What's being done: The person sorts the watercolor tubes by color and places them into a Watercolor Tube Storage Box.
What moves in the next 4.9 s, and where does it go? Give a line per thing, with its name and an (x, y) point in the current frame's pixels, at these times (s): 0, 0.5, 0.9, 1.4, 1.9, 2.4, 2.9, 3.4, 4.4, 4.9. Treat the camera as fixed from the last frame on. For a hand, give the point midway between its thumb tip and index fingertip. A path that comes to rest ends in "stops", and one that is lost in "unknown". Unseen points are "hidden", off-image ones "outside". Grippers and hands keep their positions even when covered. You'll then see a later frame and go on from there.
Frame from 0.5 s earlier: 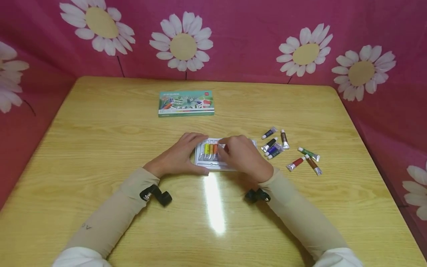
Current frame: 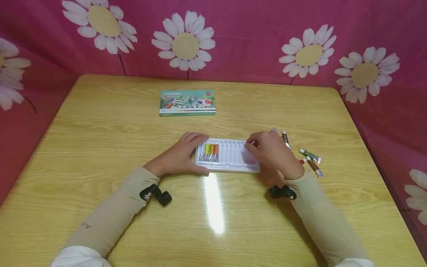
red paint tube: (301, 162) (301, 162) (301, 162) (296, 166) (299, 164) (294, 159) (291, 159) (286, 158) (254, 150) (241, 147)
right hand: (248, 145) (271, 157) (286, 159) (293, 163) (293, 163) (290, 159) (286, 159) (279, 157) (254, 148) (241, 142)

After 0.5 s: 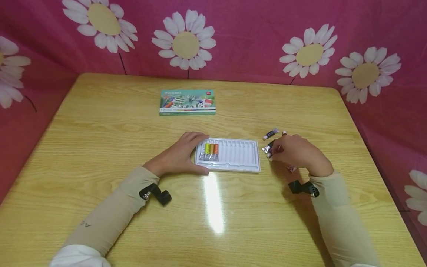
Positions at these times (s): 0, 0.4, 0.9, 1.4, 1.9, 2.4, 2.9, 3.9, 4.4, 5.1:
red paint tube: (292, 168) (292, 168) (296, 166) (299, 164) (294, 159) (292, 159) (287, 158) (254, 150) (241, 146) (225, 148)
right hand: (271, 156) (286, 159) (293, 163) (293, 163) (290, 159) (286, 159) (279, 157) (254, 147) (241, 142) (226, 144)

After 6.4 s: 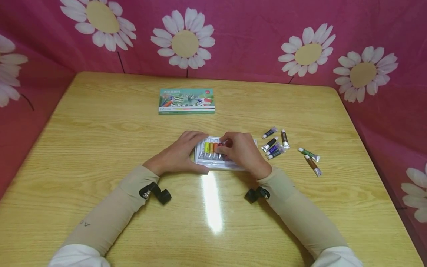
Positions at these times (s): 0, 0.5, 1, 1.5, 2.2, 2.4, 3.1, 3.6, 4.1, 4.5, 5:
right hand: (220, 146) (219, 146) (219, 147) (219, 147) (219, 146) (221, 144) (236, 138) (255, 142) (271, 148) (268, 152) (266, 152)

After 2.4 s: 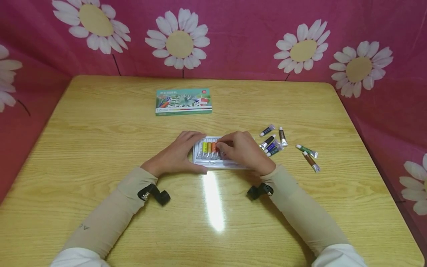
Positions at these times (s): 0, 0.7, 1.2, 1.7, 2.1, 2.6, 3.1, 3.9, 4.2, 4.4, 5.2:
violet-blue paint tube: hidden hidden (269, 150) (269, 150) (269, 150) (268, 148) (266, 147) (265, 147) (263, 143) (260, 141) (244, 139)
right hand: (219, 144) (234, 137) (253, 140) (269, 146) (266, 150) (264, 150) (263, 147) (263, 151) (261, 147) (258, 144) (240, 139)

